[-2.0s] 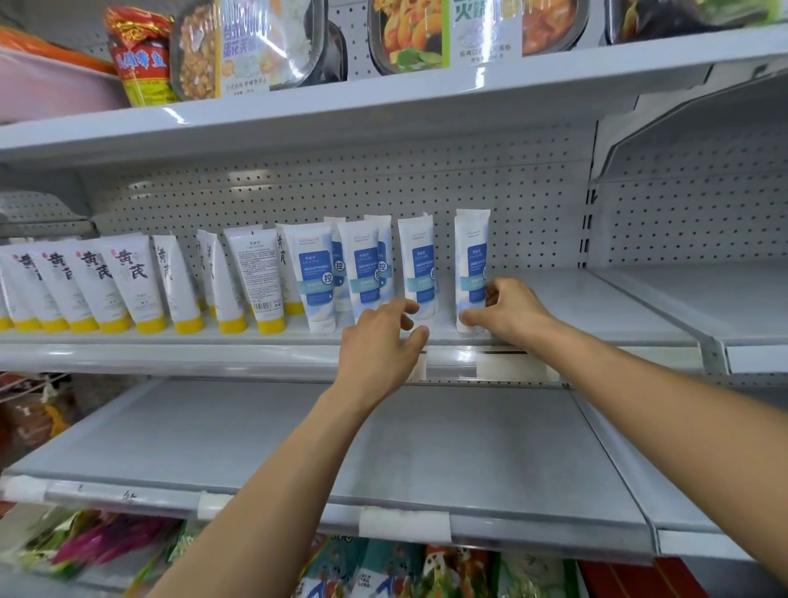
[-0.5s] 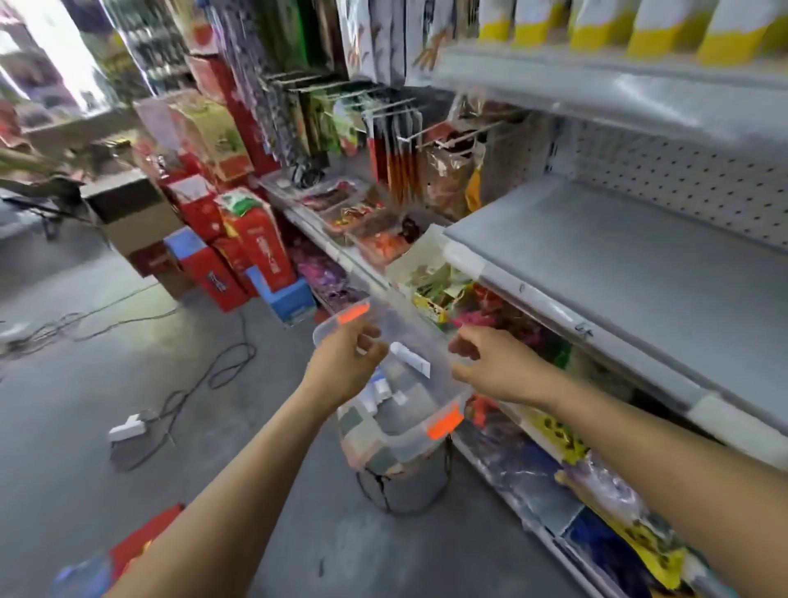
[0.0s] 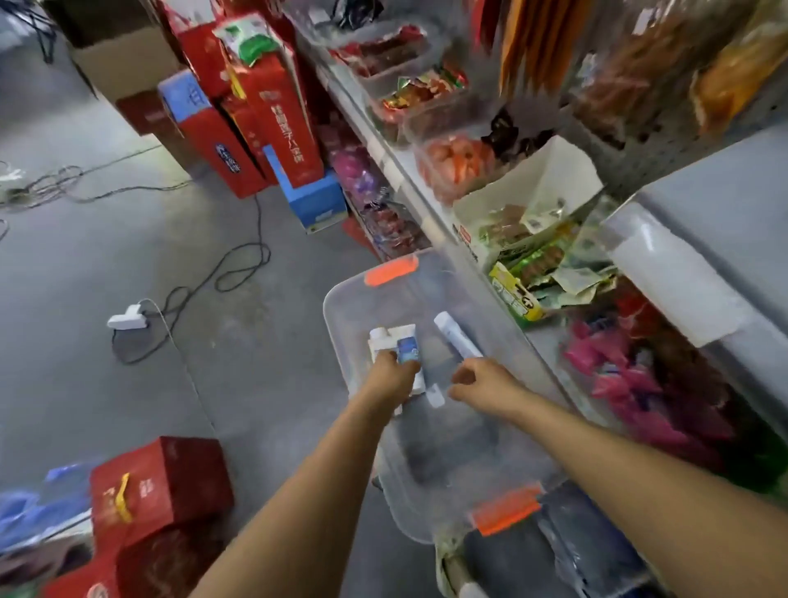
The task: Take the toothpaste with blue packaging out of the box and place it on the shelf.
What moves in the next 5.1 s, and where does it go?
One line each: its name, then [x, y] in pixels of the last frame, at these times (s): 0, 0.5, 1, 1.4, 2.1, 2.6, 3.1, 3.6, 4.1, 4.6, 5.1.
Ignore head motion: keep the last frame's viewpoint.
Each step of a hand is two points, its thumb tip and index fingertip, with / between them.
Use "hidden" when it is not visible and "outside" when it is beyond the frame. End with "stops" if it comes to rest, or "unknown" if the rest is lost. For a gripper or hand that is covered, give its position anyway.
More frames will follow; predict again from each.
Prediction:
white and blue toothpaste tube: [409, 355] [412, 360] [433, 369] [462, 411] hidden hidden hidden hidden hidden hidden hidden
white and blue toothpaste tube: [384, 354] [391, 375] [411, 390] [420, 403] hidden hidden hidden hidden hidden hidden hidden
left hand: [414, 365]/[405, 359] [403, 369]/[378, 372] [420, 368]/[410, 363] [432, 438]/[414, 413] unknown
right hand: [450, 391]/[454, 391] [421, 367]/[419, 366] [429, 370]/[429, 373] [455, 458]/[455, 452] unknown

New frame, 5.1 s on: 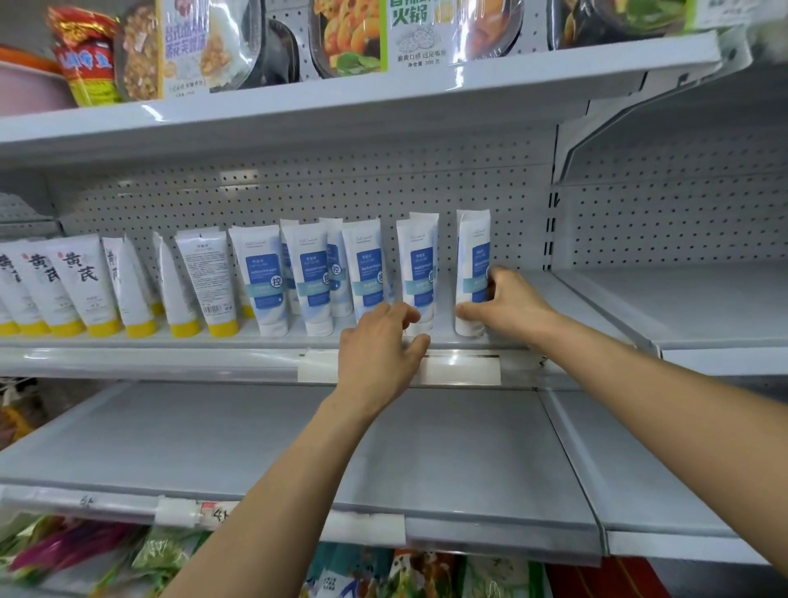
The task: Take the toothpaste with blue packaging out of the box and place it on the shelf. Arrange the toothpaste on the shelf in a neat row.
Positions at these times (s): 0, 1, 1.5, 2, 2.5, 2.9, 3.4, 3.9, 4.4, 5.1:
white and blue toothpaste tube: outside outside outside outside outside outside outside outside outside [394, 403]
white and blue toothpaste tube: outside outside outside outside outside outside outside outside outside [296, 437]
left hand: [426, 332]/[416, 313] [331, 428]/[323, 406] outside outside outside outside outside outside outside [323, 449]/[313, 437]
right hand: [454, 307]/[463, 283] [368, 416]/[356, 384] outside outside outside outside outside outside outside [396, 452]/[386, 418]

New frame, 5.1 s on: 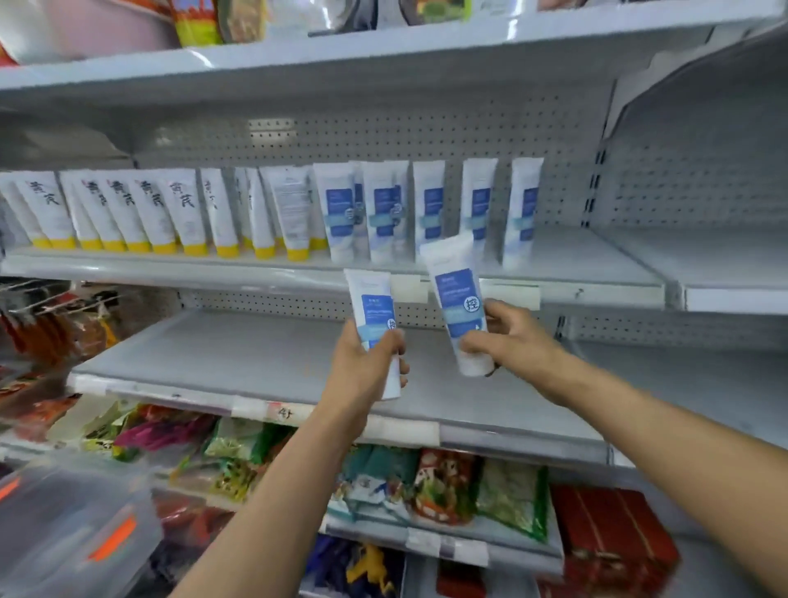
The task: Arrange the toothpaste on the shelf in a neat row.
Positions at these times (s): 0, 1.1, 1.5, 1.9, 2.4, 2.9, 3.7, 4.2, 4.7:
white and blue toothpaste tube: [459, 305] [560, 206] [567, 192] [567, 192] [567, 192] [567, 192] [567, 192] [566, 175] [571, 181]
white and blue toothpaste tube: [376, 330] [494, 237] [503, 226] [558, 215] [574, 217] [576, 217] [583, 215] stops
left hand: [398, 339]/[388, 332] [514, 242]/[497, 222] [513, 231]/[513, 213] [556, 224]/[548, 203] [537, 244]/[517, 213] [539, 244]/[495, 201] [557, 177]/[544, 135] [527, 174]/[540, 163] [533, 182]/[530, 178]
right hand: [458, 341]/[451, 317] [539, 235]/[554, 218] [525, 238]/[528, 232] [547, 257]/[555, 240] [556, 250]/[568, 223] [555, 252]/[569, 227] [636, 155]/[631, 171] [549, 170]/[568, 170] [561, 184]/[563, 175]

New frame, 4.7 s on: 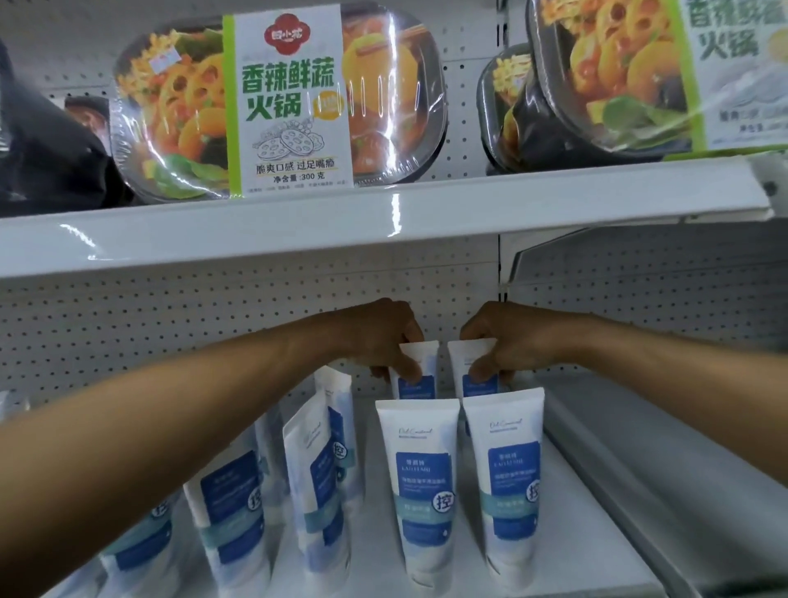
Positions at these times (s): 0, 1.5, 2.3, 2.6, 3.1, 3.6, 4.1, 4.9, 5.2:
white and blue toothpaste tube: [340, 434] [354, 421] [360, 410] [357, 405] [357, 405] [353, 404] [345, 405] stops
white and blue toothpaste tube: hidden [278, 443] [278, 443] [278, 443] [278, 443] [285, 400] [291, 404] [272, 404] [276, 402]
white and blue toothpaste tube: [193, 449] [193, 449] [193, 449] [193, 449] [193, 449] [193, 449] [193, 449] [193, 449] [215, 439]
left hand: [424, 379]/[419, 368] [354, 394]/[358, 381] [366, 379]/[373, 364] [263, 330]/[302, 331] [241, 386]/[286, 392] [286, 382]/[295, 369] [299, 380]/[305, 374] [173, 395]/[218, 374] [218, 406]/[235, 393]
right hand: [463, 383]/[464, 367] [395, 388]/[403, 377] [386, 381]/[394, 368] [367, 345]/[360, 333] [337, 356]/[338, 339] [330, 376]/[333, 373] [327, 378]/[326, 378] [266, 356]/[275, 348] [264, 385]/[276, 377]

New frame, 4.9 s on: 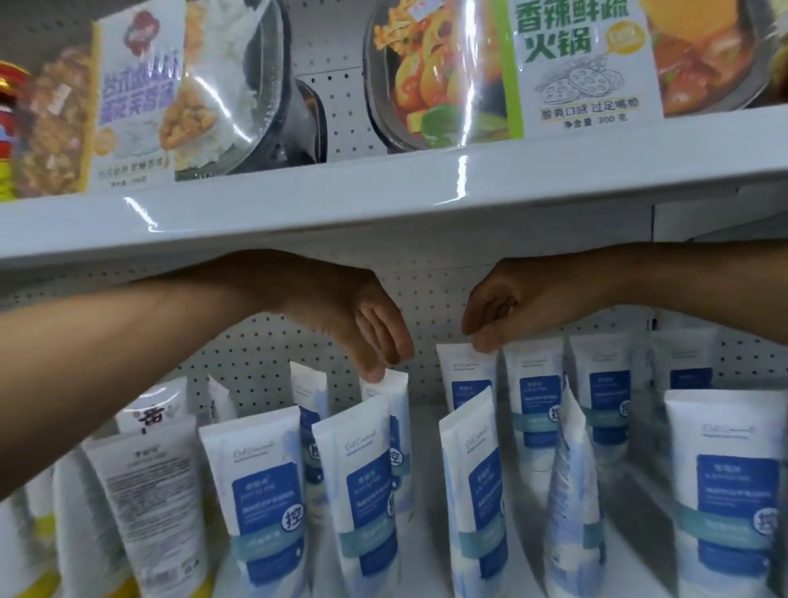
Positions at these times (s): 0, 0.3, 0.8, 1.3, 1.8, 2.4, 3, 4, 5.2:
white and blue toothpaste tube: [392, 438] [403, 434] [407, 416] [408, 415] [402, 415] [405, 413] [393, 405] [393, 405] [416, 470]
white and blue toothpaste tube: [311, 432] [311, 432] [311, 432] [311, 432] [311, 432] [311, 432] [328, 421] [339, 419] [334, 447]
left hand: [379, 382]/[411, 362] [408, 397]/[414, 385] [412, 382]/[416, 363] [412, 383]/[415, 366] [318, 381]/[350, 359] [333, 369]/[352, 370] [333, 386]/[341, 378] [347, 397]/[359, 381] [378, 351]/[384, 305]
right hand: [466, 342]/[458, 336] [450, 376]/[453, 369] [448, 375]/[449, 371] [447, 376]/[449, 368] [373, 384]/[382, 371] [381, 384]/[384, 377] [374, 384]/[379, 380] [377, 388]/[381, 381] [508, 334]/[464, 304]

